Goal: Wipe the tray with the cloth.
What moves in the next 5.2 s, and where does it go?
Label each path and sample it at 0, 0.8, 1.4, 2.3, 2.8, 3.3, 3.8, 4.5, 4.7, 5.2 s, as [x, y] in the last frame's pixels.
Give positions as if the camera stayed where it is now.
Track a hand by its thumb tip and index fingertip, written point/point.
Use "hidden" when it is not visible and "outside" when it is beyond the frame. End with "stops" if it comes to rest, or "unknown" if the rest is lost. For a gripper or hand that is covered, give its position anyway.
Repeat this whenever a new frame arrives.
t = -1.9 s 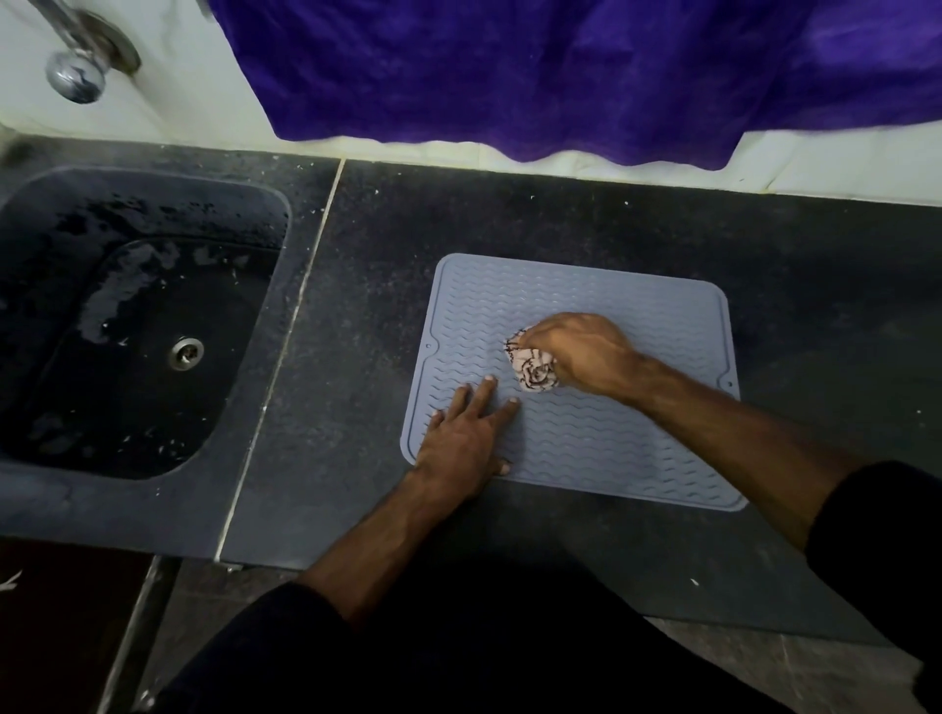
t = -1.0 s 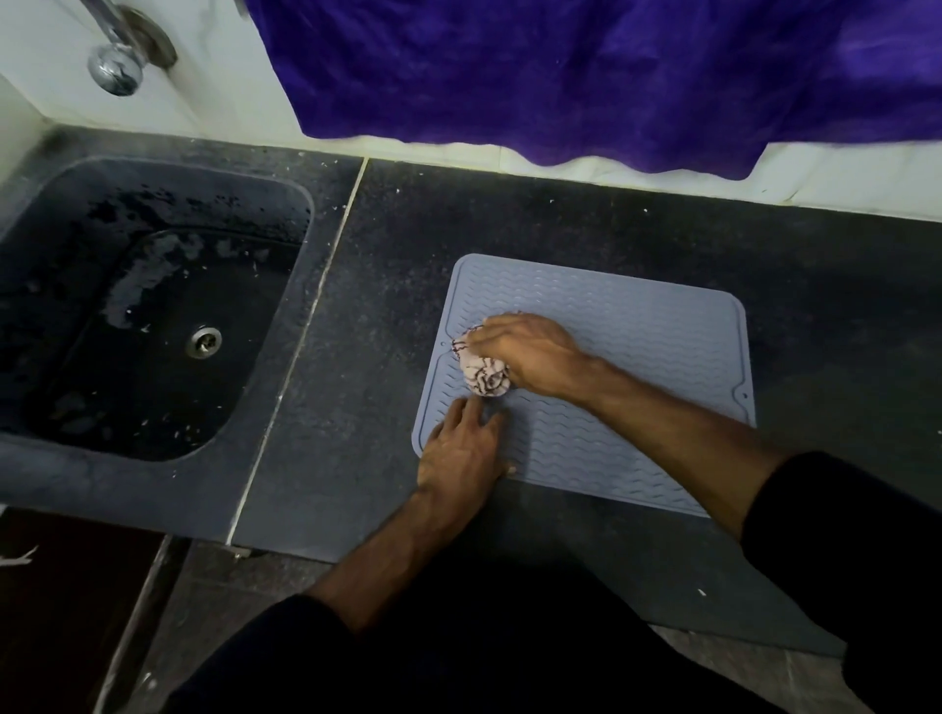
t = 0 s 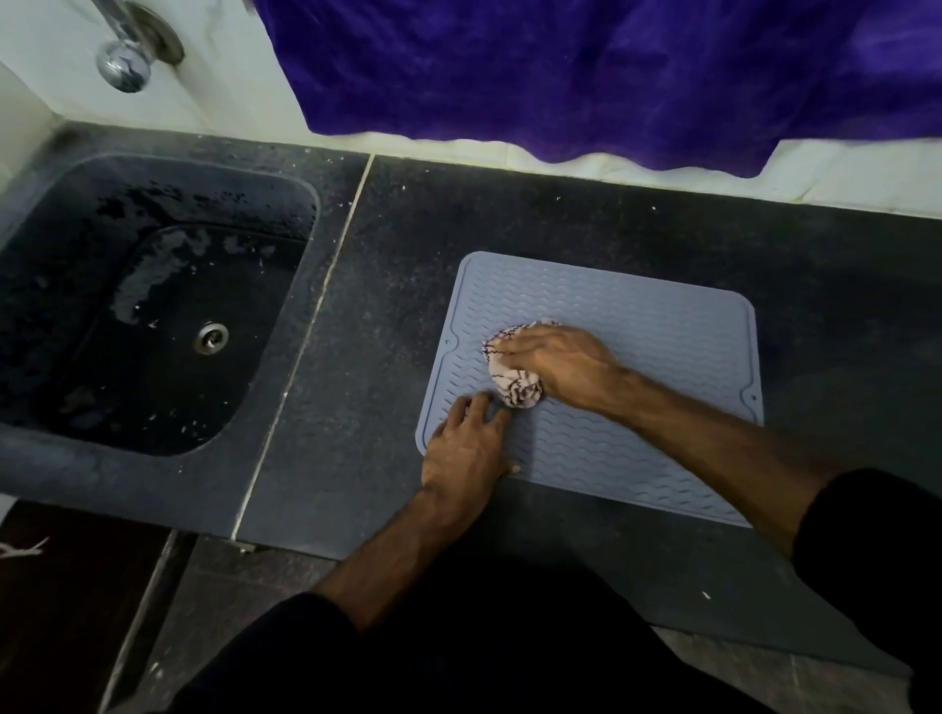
crumpled checked cloth: [515, 368] [504, 359] [517, 370] [484, 368] [482, 372] [485, 368] [490, 362] [478, 380] [514, 388] [524, 384]
left hand: [515, 464]/[509, 393] [514, 463]/[508, 399] [514, 462]/[508, 395] [516, 460]/[509, 400] [515, 462]/[509, 399] [515, 462]/[508, 398] [517, 463]/[499, 408] stops
right hand: [531, 384]/[497, 351] [523, 373]/[493, 336] [531, 384]/[511, 349] [498, 381]/[477, 362] [492, 373]/[473, 356] [506, 382]/[467, 349] [502, 374]/[487, 347] [489, 402]/[458, 363] [518, 401]/[499, 370] [542, 400]/[505, 365]

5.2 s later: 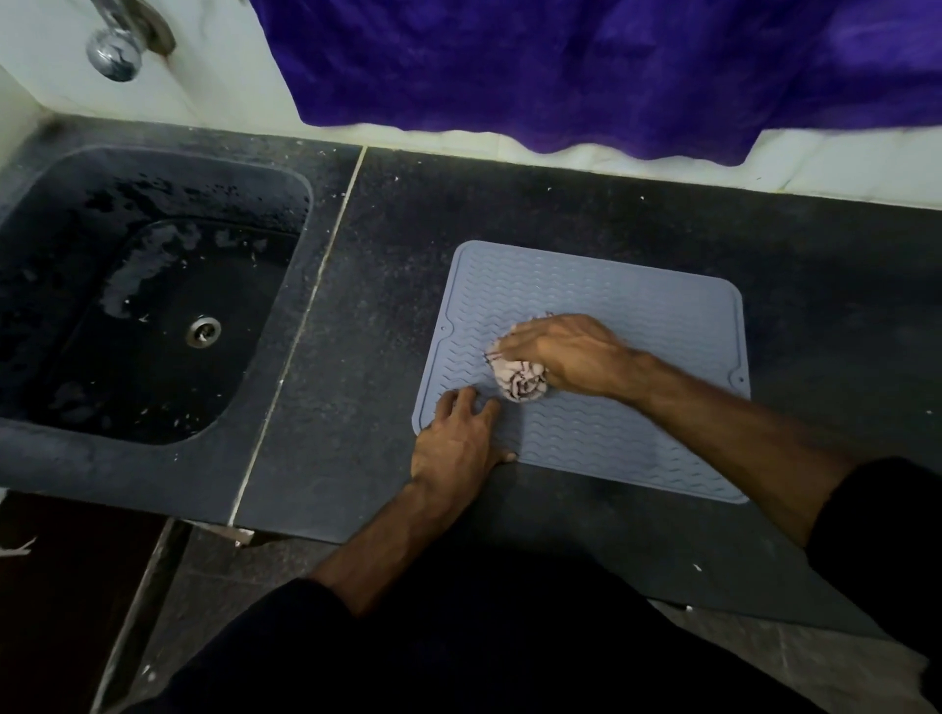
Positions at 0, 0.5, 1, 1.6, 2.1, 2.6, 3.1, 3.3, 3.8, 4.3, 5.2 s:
crumpled checked cloth: [518, 368] [534, 369] [544, 369] [593, 375] [565, 376] [592, 377] [605, 380] [635, 384] [661, 383] [675, 383] [729, 391]
left hand: [513, 448]/[499, 392] [514, 451]/[498, 399] [514, 451]/[500, 394] [514, 450]/[499, 397] [514, 431]/[516, 351] stops
right hand: [535, 383]/[498, 349] [554, 379]/[518, 351] [567, 385]/[527, 355] [594, 387]/[567, 349] [587, 386]/[548, 354] [604, 393]/[579, 351] [617, 399]/[592, 357] [644, 402]/[622, 360] [662, 395]/[649, 354] [678, 393]/[662, 354] [725, 405]/[721, 365]

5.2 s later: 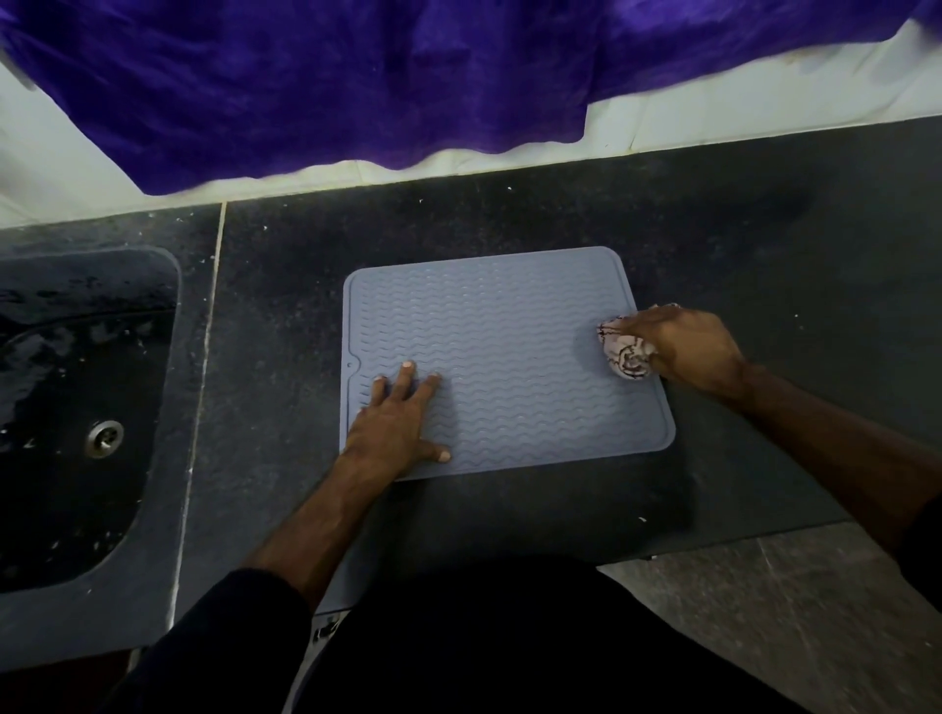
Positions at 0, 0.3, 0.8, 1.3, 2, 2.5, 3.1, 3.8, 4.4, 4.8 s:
crumpled checked cloth: [627, 347] [642, 358] [608, 373] [613, 371] [620, 376] [565, 382] [553, 376] [524, 381] [528, 381] [509, 386]
right hand: [626, 362]/[615, 326] [641, 376]/[628, 338] [615, 393]/[593, 354] [612, 384]/[599, 345] [619, 393]/[609, 353] [574, 402]/[551, 364] [571, 376]/[552, 353] [540, 389]/[511, 359] [546, 398]/[520, 361] [523, 406]/[500, 367]

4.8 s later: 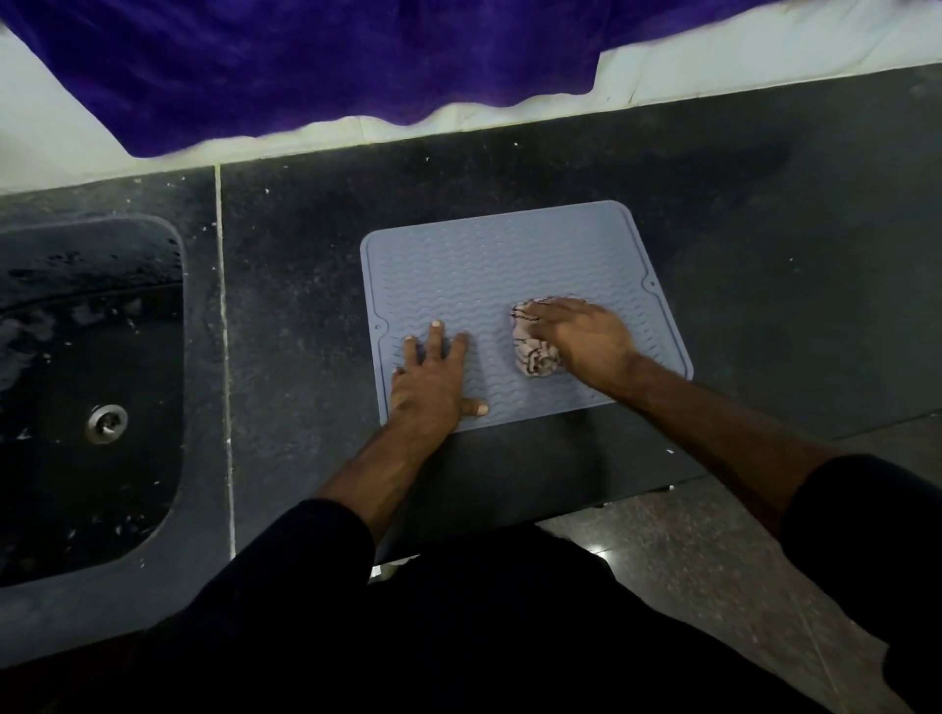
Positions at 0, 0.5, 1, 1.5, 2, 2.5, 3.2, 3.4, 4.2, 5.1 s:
crumpled checked cloth: [537, 339] [527, 338] [512, 339] [505, 340] [494, 337] [464, 338] [442, 353] [456, 343] [439, 372] [445, 370]
left hand: [482, 408]/[460, 326] [483, 409]/[459, 326] [484, 409]/[430, 320] [486, 405]/[396, 326] [436, 403]/[368, 337] [383, 406]/[361, 346] [387, 378]/[351, 345] [390, 368]/[354, 345] [391, 380]/[348, 351] [392, 383]/[355, 349]
right hand: [552, 357]/[527, 321] [543, 352]/[517, 320] [523, 336]/[501, 309] [522, 345]/[494, 317] [504, 335]/[476, 316] [480, 347]/[449, 316] [462, 361]/[430, 335] [470, 358]/[442, 322] [457, 377]/[425, 357] [469, 375]/[431, 360]

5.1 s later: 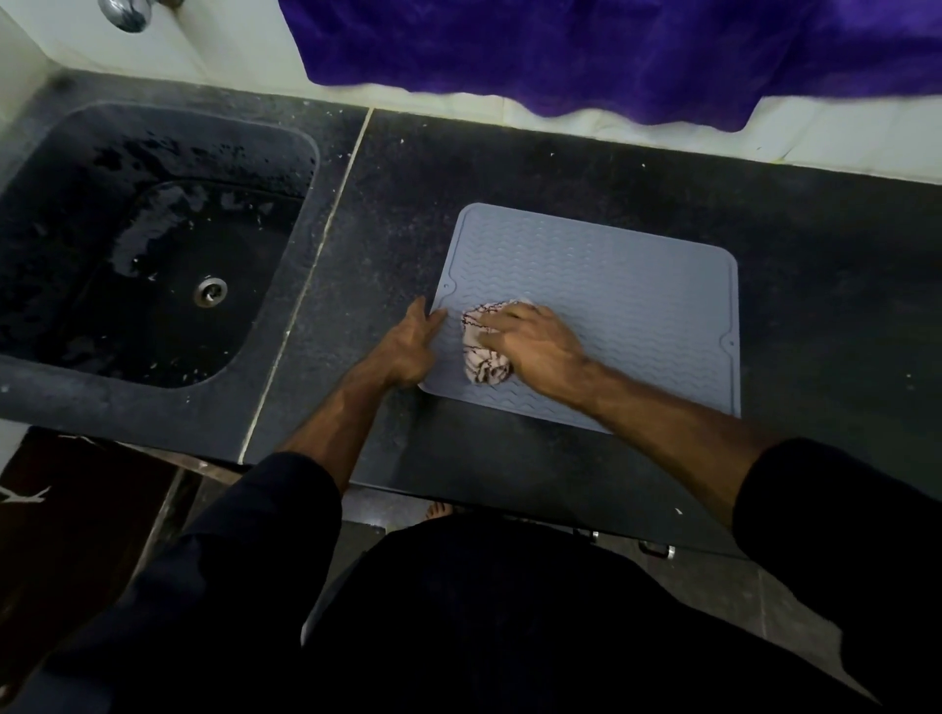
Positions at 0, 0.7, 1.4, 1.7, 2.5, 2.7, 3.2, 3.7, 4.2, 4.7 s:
crumpled checked cloth: [489, 345] [552, 354] [556, 358] [598, 360] [608, 369] [648, 379] [666, 376] [682, 372] [721, 378] [726, 380]
left hand: [437, 338]/[418, 297] [439, 349]/[428, 299] [483, 364]/[447, 295] [481, 364]/[448, 295] [544, 392]/[523, 320] stops
right hand: [508, 358]/[479, 331] [563, 361]/[543, 333] [570, 367]/[542, 342] [607, 365]/[583, 340] [632, 387]/[595, 354] [666, 397]/[634, 364] [681, 392]/[659, 358] [701, 385]/[671, 353] [734, 387]/[712, 358] [735, 392]/[715, 363]

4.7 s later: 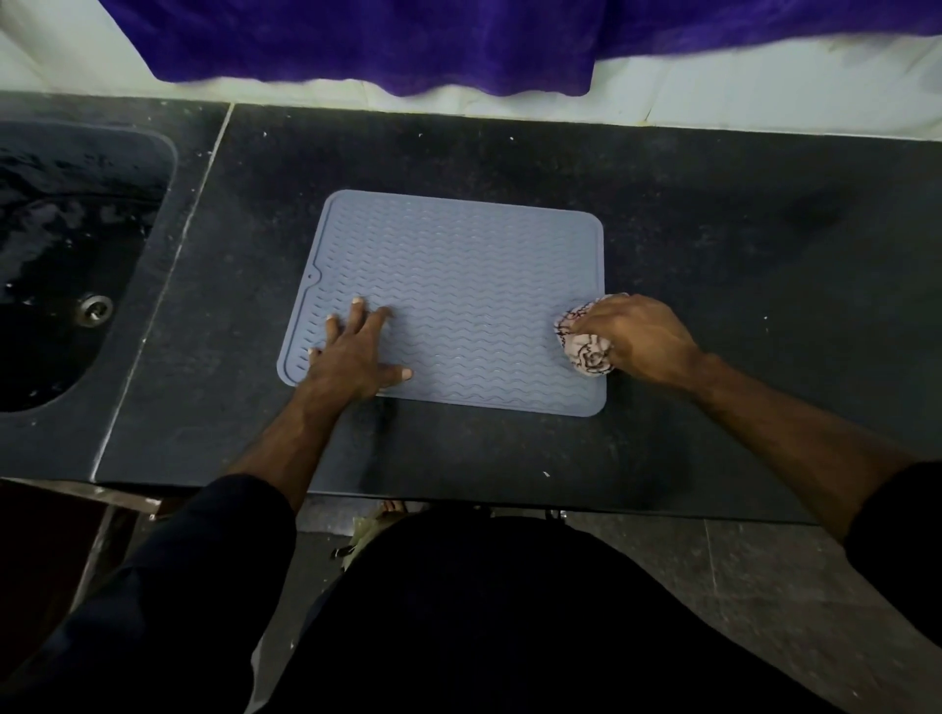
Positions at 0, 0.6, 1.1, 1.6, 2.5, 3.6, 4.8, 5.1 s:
crumpled checked cloth: [586, 340] [579, 338] [579, 342] [567, 347] [576, 351] [504, 354] [490, 340] [467, 340]
right hand: [594, 351]/[574, 325] [594, 355]/[574, 322] [598, 361]/[575, 331] [583, 373]/[557, 336] [590, 364]/[565, 330] [530, 377]/[494, 346] [508, 353]/[480, 320] [488, 359]/[458, 324]

